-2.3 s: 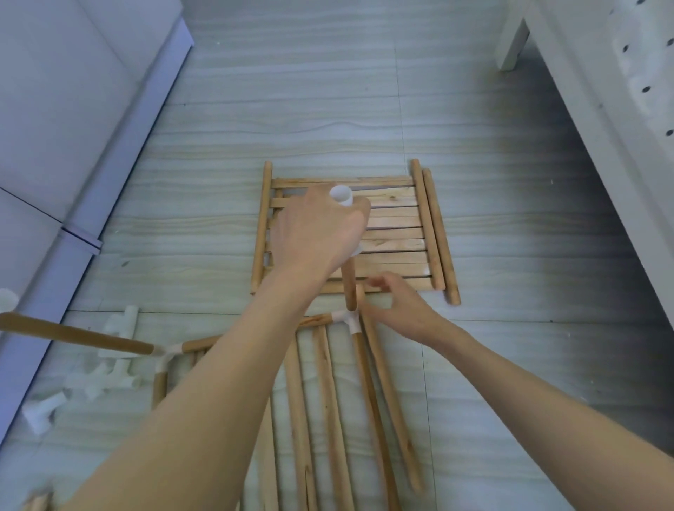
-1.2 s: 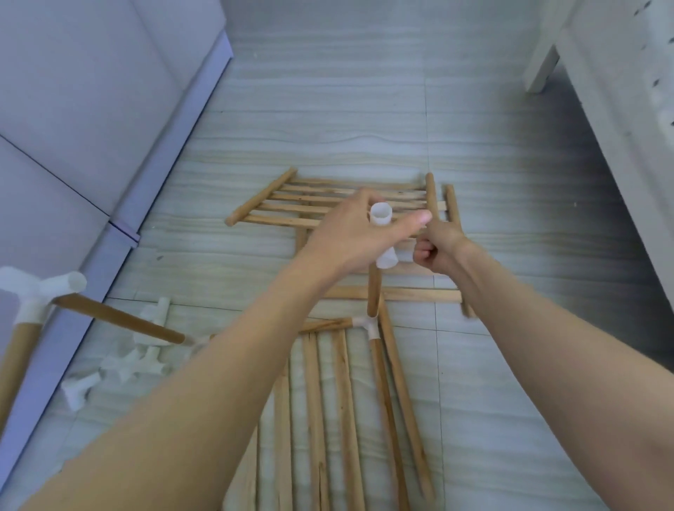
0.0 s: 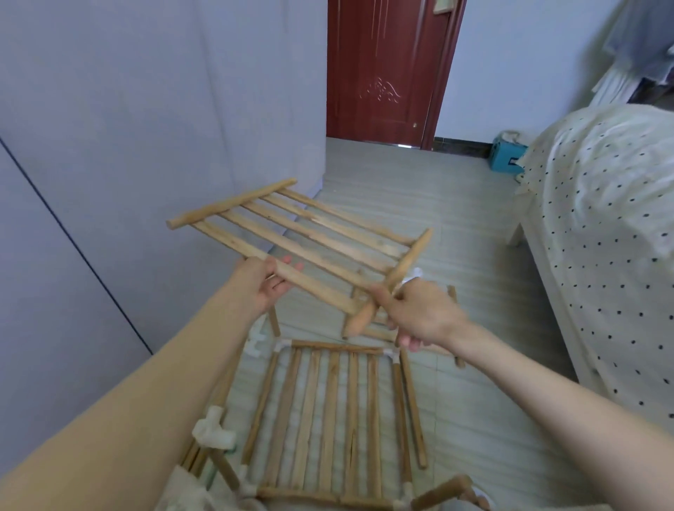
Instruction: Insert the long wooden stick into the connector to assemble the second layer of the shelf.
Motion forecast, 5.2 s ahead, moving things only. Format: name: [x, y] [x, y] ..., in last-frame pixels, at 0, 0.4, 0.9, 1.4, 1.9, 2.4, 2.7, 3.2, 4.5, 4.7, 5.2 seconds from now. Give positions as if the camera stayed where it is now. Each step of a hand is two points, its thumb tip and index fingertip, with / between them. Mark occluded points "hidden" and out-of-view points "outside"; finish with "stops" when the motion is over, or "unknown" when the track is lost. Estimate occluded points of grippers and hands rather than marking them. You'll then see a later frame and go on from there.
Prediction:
slatted wooden shelf panel: [311, 248] [341, 306] [324, 324] [348, 338] [350, 342] [349, 349] [349, 347] [345, 350] [321, 332] [321, 328] [327, 327]
left hand: [276, 266]/[262, 255] [282, 291]/[287, 271] [264, 301]/[271, 303] [260, 263]/[250, 264] [260, 259]/[261, 264] [253, 262]/[256, 265] [254, 262]/[261, 265] [259, 263]/[263, 264] [234, 394]/[241, 411] [242, 389]/[238, 418] [234, 393]/[235, 424]
right hand: [376, 277]/[384, 322] [361, 262]/[390, 261] [374, 287]/[374, 307] [392, 298]/[393, 318] [395, 301]/[394, 322] [387, 306]/[387, 325] [385, 302]/[386, 321] [379, 306]/[379, 325] [302, 425]/[305, 400] [300, 419]/[302, 403] [297, 417]/[296, 414]

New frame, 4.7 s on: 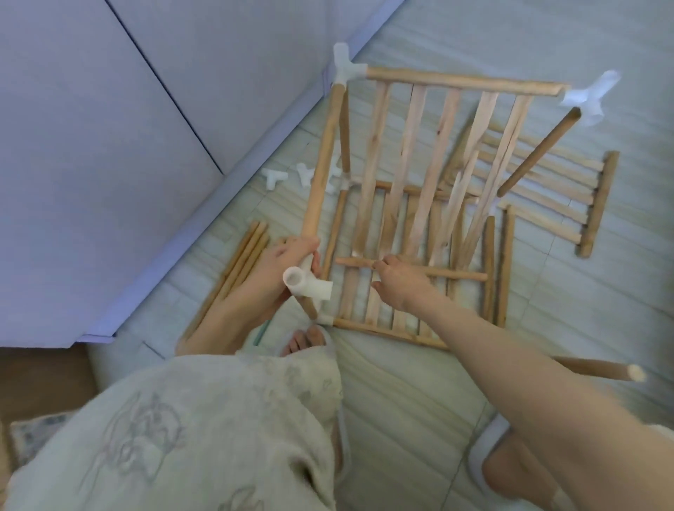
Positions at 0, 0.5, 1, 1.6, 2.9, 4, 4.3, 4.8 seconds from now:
slatted wooden shelf panel: [423, 179] [428, 182] [457, 196] [453, 196] [459, 213] [456, 216] [456, 216] [425, 201]
white plastic connector: [592, 97] [592, 97] [592, 97] [592, 97] [592, 97] [592, 97] [638, 95] [602, 105]
left hand: [323, 237]/[317, 270] [312, 239]/[311, 274] [306, 230]/[313, 250] [305, 227]/[314, 246] [326, 205]/[342, 221] [351, 162]/[358, 154] [492, 109]/[495, 110] [574, 133]/[568, 103]
right hand: [374, 278]/[377, 261] [368, 272]/[367, 269] [369, 307]/[386, 291] [365, 303]/[387, 301] [357, 308]/[380, 299] [444, 239]/[441, 225] [593, 119]/[583, 133] [608, 85]/[594, 101]

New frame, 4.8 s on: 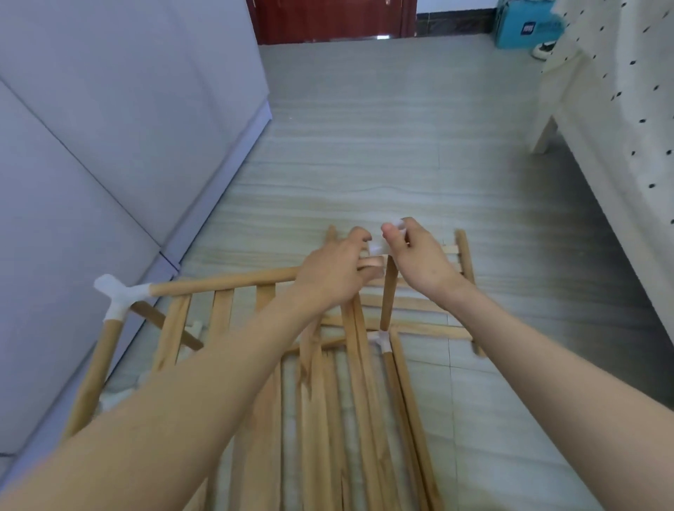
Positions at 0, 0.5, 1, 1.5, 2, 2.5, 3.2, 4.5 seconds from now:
slatted wooden shelf panel: [263, 395] [249, 398] [245, 401] [246, 388] [244, 401] [238, 400] [234, 432] [245, 409]
long wooden stick: [416, 419] [416, 419] [416, 419] [416, 419] [416, 419] [416, 419] [413, 433] [449, 392]
white plastic connector: [392, 236] [400, 247] [398, 250] [398, 259] [397, 270] [374, 252] [360, 244] [368, 243]
left hand: [384, 266]/[368, 236] [375, 248]/[380, 234] [375, 261]/[372, 256] [345, 260]/[339, 262] [348, 266]/[345, 263] [328, 252]/[326, 252] [322, 268]/[321, 238] [358, 223]/[369, 229]
right hand: [384, 220]/[385, 232] [393, 236]/[396, 246] [395, 234]/[390, 250] [444, 202]/[382, 230] [394, 219]/[357, 259] [381, 214]/[351, 240] [399, 399]/[410, 397] [411, 344]/[414, 363]

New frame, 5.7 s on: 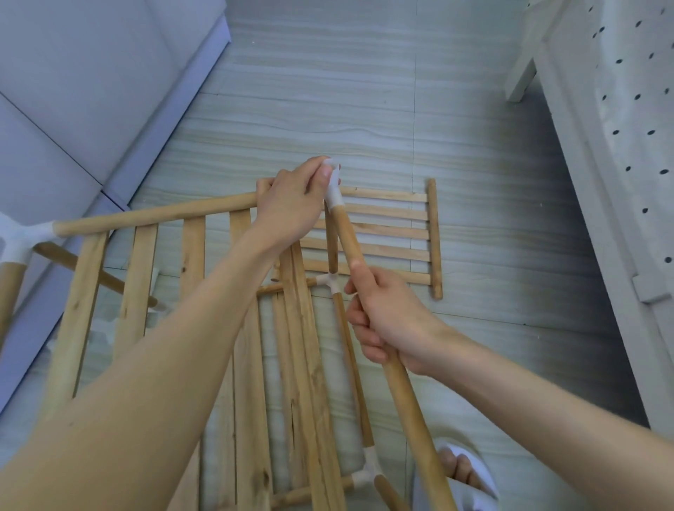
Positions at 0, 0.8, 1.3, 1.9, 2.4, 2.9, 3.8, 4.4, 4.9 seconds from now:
slatted wooden shelf panel: [200, 353] [194, 337] [208, 294] [208, 294] [208, 294] [208, 294] [208, 294] [208, 294] [221, 280]
long wooden stick: [392, 358] [371, 336] [379, 262] [380, 251] stops
white plastic connector: hidden hidden hidden [85, 336] [85, 336] [64, 331] hidden [509, 396] [461, 412]
white plastic connector: [333, 183] [334, 175] [328, 136] stops
left hand: [320, 160]/[338, 165] [324, 159]/[337, 160] [276, 187]/[285, 149] outside [76, 348]/[76, 307] [51, 337]/[51, 325] unknown
right hand: [353, 261]/[348, 295] [352, 235]/[344, 272] [357, 190]/[354, 206] outside outside outside/[4, 298] unknown

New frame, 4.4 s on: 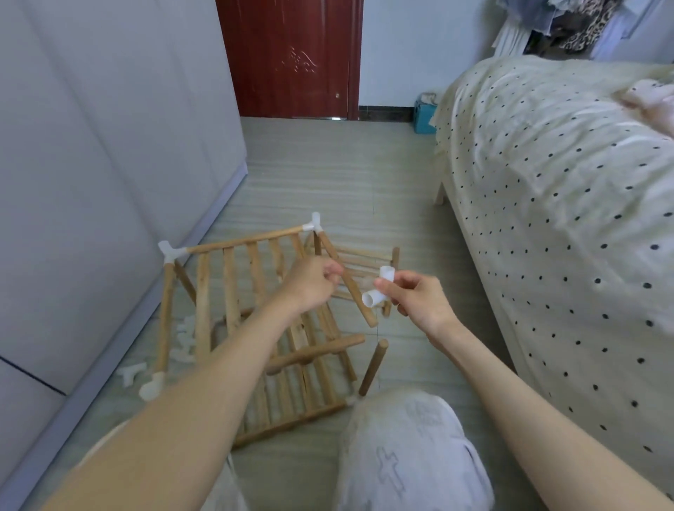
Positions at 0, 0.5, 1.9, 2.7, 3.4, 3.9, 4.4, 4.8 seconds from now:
slatted wooden shelf panel: [259, 290] [262, 300] [259, 304] [257, 303] [259, 305] [256, 304] stops
long wooden stick: [348, 277] [348, 277] [348, 277] [342, 279] [333, 299] stops
white plastic connector: [379, 288] [386, 335] [384, 348] [373, 348] [371, 344] [366, 347] stops
left hand: [333, 277]/[343, 269] [353, 347]/[357, 334] [357, 346]/[354, 356] [364, 314]/[367, 322] [352, 331]/[360, 336] [351, 370]/[336, 370] [348, 366]/[337, 370] [356, 365]/[341, 366]
right hand: [372, 280]/[382, 294] [380, 333]/[391, 335] [383, 342]/[386, 342] [367, 346]/[380, 349] [365, 339]/[378, 342] [355, 353]/[358, 349] [360, 348]/[360, 354] [357, 347]/[361, 356]

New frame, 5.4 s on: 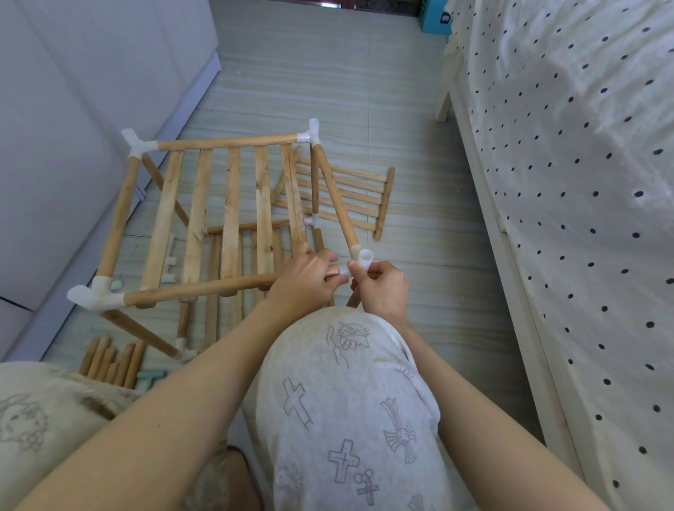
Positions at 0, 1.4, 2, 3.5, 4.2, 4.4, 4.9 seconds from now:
slatted wooden shelf panel: [232, 213] [223, 216] [216, 220] [198, 213] [198, 216] [199, 214] [193, 214]
white plastic connector: [359, 261] [354, 261] [349, 260] [325, 265] [323, 270] [325, 268] [326, 264]
left hand: [344, 271]/[333, 253] [343, 270]/[330, 250] [339, 270]/[326, 254] [308, 269]/[311, 266] [310, 278]/[298, 276] [312, 279]/[301, 276] [313, 274]/[293, 281]
right hand: [352, 259]/[357, 270] [346, 258]/[353, 270] [341, 257]/[349, 269] [318, 286]/[315, 286] [323, 288]/[312, 282] [321, 284]/[312, 274] [313, 263]/[318, 270]

